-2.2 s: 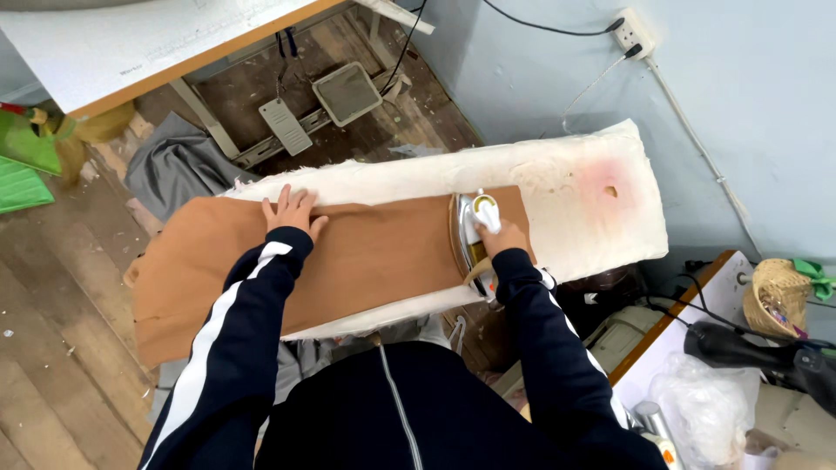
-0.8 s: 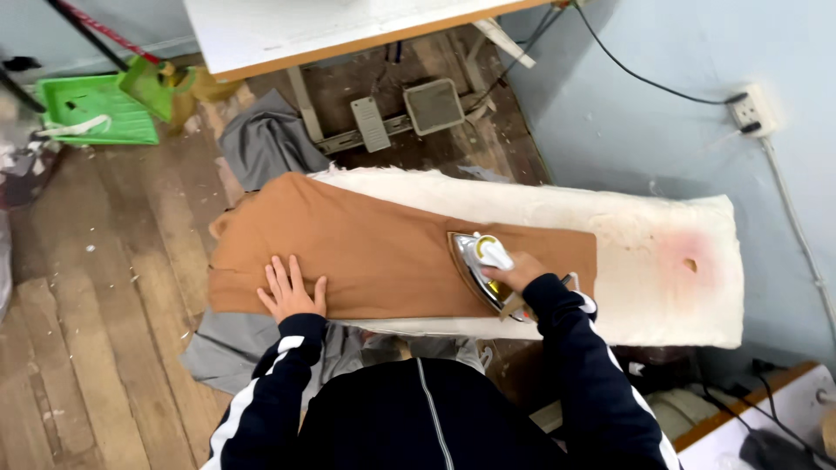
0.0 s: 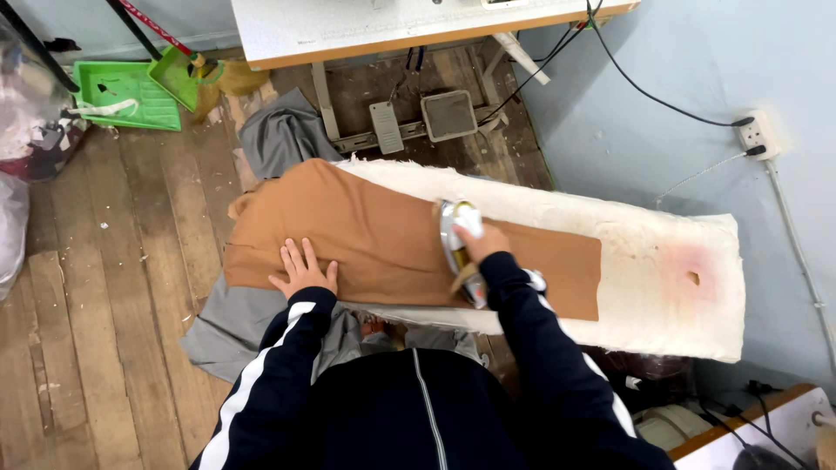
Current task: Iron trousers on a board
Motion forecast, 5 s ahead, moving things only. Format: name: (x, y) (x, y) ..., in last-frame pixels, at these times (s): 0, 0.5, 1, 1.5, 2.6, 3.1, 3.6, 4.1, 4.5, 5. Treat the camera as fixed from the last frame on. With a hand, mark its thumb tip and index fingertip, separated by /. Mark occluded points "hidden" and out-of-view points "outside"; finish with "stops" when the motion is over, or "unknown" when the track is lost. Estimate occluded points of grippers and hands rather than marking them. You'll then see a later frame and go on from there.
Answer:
white and chrome clothes iron: (462, 245) (547, 281) (399, 261) (384, 280) (536, 292) (502, 289) (420, 259) (573, 286) (577, 311) (574, 284)
brown trousers: (385, 248) (385, 248) (363, 241) (386, 238) (388, 248) (398, 250) stops
left hand: (335, 263)/(306, 241) (352, 268)/(303, 239) (326, 267)/(275, 286) (290, 272)/(292, 284) (316, 275)/(308, 287) (377, 275)/(370, 250) (358, 276)/(353, 251) (393, 263)/(355, 239) (471, 266)/(441, 224) (465, 262)/(440, 224)
right hand: (452, 228)/(472, 231) (535, 273)/(555, 277) (383, 257)/(409, 259) (378, 294)/(397, 279) (528, 277)/(547, 291) (491, 283)/(511, 288) (410, 251)/(425, 252) (571, 265)/(584, 273) (573, 297)/(581, 304) (564, 273)/(573, 278)

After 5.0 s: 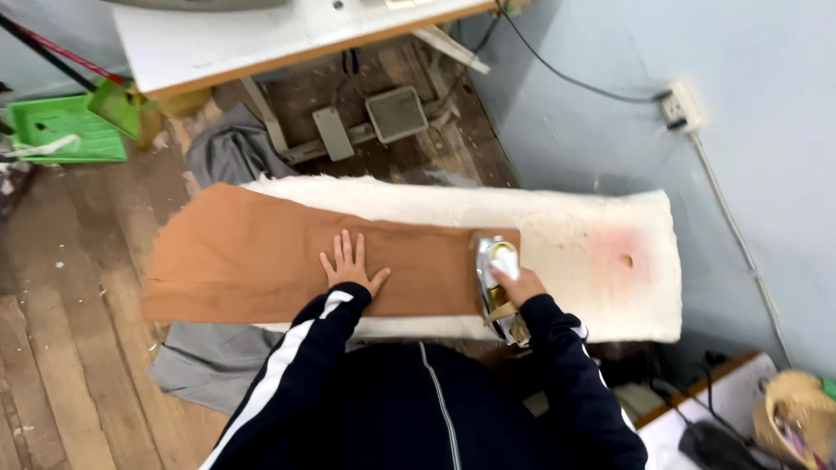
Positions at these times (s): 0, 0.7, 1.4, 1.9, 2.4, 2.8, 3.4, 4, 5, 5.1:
white and chrome clothes iron: (500, 282) (478, 296) (452, 292) (438, 288) (419, 274) (400, 247) (361, 227) (400, 204) (357, 225) (371, 227)
left hand: (390, 271)/(361, 235) (388, 272)/(358, 238) (336, 260)/(321, 235) (270, 240)/(244, 222) (257, 239)/(225, 222) (262, 239)/(225, 225) (264, 222)/(229, 203) (288, 195)/(276, 204) (277, 191)/(271, 204) (277, 190)/(270, 203)
right hand: (487, 272)/(502, 274) (469, 285)/(486, 283) (440, 294)/(457, 287) (419, 294)/(441, 286) (400, 275)/(425, 270) (386, 229)/(407, 228) (344, 209)/(367, 212) (392, 178)/(422, 184) (351, 214)/(379, 212) (363, 217)/(391, 218)

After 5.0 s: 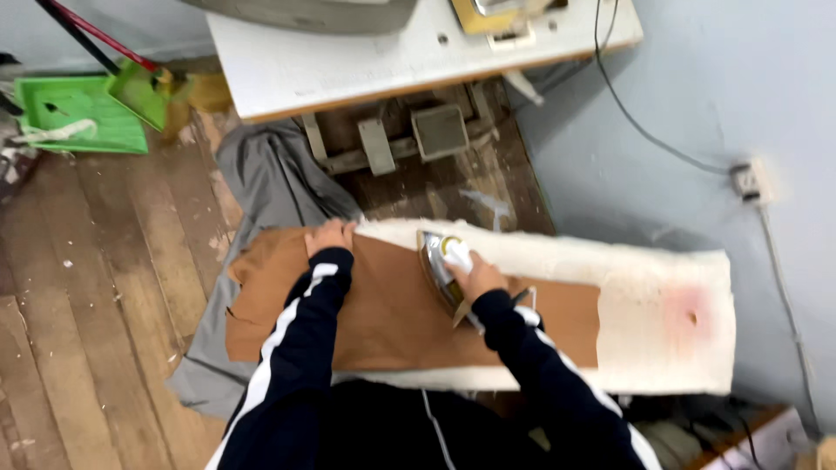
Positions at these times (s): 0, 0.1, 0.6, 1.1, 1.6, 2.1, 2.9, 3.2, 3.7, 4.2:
white and chrome clothes iron: (449, 272) (465, 275) (534, 287) (583, 288) (605, 292) (611, 289) (575, 366) (547, 369) (509, 362) (464, 370)
brown trousers: (389, 307) (394, 306) (403, 310) (414, 310) (427, 310) (427, 310) (427, 310) (399, 307) (390, 298) (389, 301)
left hand: (353, 220)/(342, 231) (355, 220)/(342, 231) (355, 221)/(341, 232) (354, 223)/(336, 231) (362, 216)/(354, 210) (503, 308)/(486, 270) (449, 290)/(435, 264) (312, 340)/(264, 358) (282, 329)/(278, 335) (321, 322)/(308, 326)
right hand: (450, 262)/(469, 257) (463, 267)/(483, 265) (529, 272)/(551, 281) (582, 270)/(603, 284) (606, 278)/(626, 288) (612, 277)/(632, 285) (577, 383)/(586, 368) (557, 388)/(561, 373) (518, 378)/(519, 356) (469, 385)/(468, 363)

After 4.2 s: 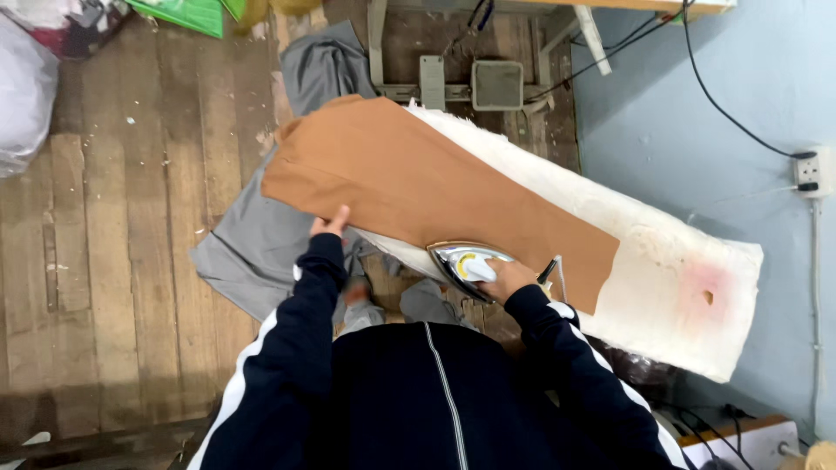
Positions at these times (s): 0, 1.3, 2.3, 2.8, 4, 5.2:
white and chrome clothes iron: (473, 269) (436, 254) (559, 320) (490, 250) (608, 317) (604, 266)
left hand: (349, 204)/(335, 210) (350, 213)/(337, 219) (402, 221)/(343, 214) (399, 221)/(341, 213) (399, 231)/(350, 219) (401, 222)/(351, 214)
right hand: (475, 282)/(478, 265) (433, 262)/(449, 262) (552, 316)/(567, 314) (486, 256)/(496, 251) (611, 307)/(618, 319) (607, 255)/(615, 266)

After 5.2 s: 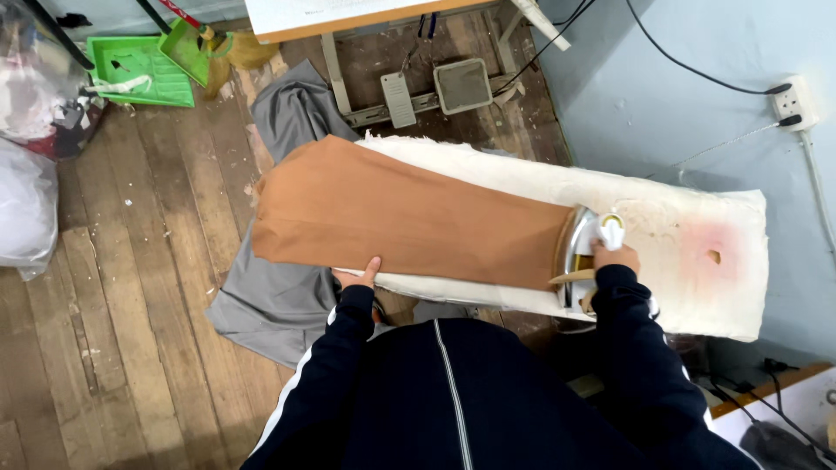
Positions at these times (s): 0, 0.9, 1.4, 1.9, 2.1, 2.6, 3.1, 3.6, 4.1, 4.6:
white and chrome clothes iron: (588, 256) (590, 337) (672, 307) (682, 276) (687, 289) stops
brown trousers: (398, 225) (403, 229) (402, 233) (401, 232) (403, 228) (405, 233) (413, 230) (442, 225) (417, 241) (402, 243)
left hand: (380, 252)/(332, 255) (372, 261)/(333, 256) (366, 263)/(328, 259) (365, 265)/(304, 272) (365, 265)/(302, 271) (364, 264)/(308, 269) (266, 258)/(273, 260) (290, 232)/(285, 225) (288, 267)/(290, 272) (322, 264)/(308, 278)
right hand: (594, 241)/(606, 249) (633, 316)/(609, 344) (688, 284)/(688, 319) (699, 259)/(727, 260) (560, 276)/(579, 284) (559, 277)/(564, 286) (594, 266)/(599, 271) (656, 252)/(665, 265) (601, 300)/(603, 306) (560, 279)/(581, 265)

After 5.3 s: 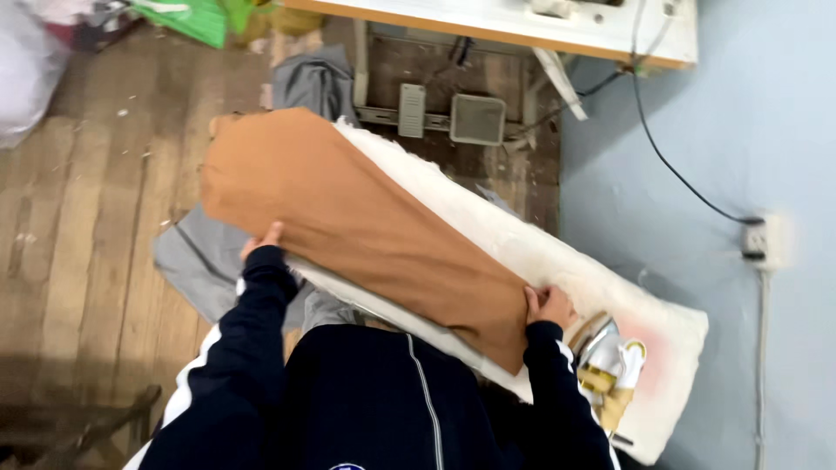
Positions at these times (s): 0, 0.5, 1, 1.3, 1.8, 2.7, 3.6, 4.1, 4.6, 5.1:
white and chrome clothes iron: (606, 371) (606, 371) (606, 371) (606, 371) (597, 366) (596, 361) (335, 204) (250, 147) (342, 194) (302, 125)
brown trousers: (363, 232) (366, 229) (363, 223) (342, 210) (343, 209) (363, 222) (350, 236) (347, 224) (335, 215) (332, 212)
left hand: (282, 218)/(264, 231) (393, 269)/(374, 270) (405, 288)/(393, 285) (400, 289)/(389, 286) (399, 287)/(388, 287) (410, 284)/(403, 286) (434, 295)/(424, 293) (445, 305)/(438, 306) (299, 224)/(302, 242) (277, 223)/(275, 236)
right hand: (524, 287)/(543, 291) (462, 322)/(485, 294) (473, 334)/(486, 300) (593, 309)/(599, 297) (616, 322)/(619, 315) (602, 352)/(607, 359) (335, 204)/(360, 195) (255, 146)/(285, 140) (353, 196)/(377, 194) (304, 110)/(334, 116)

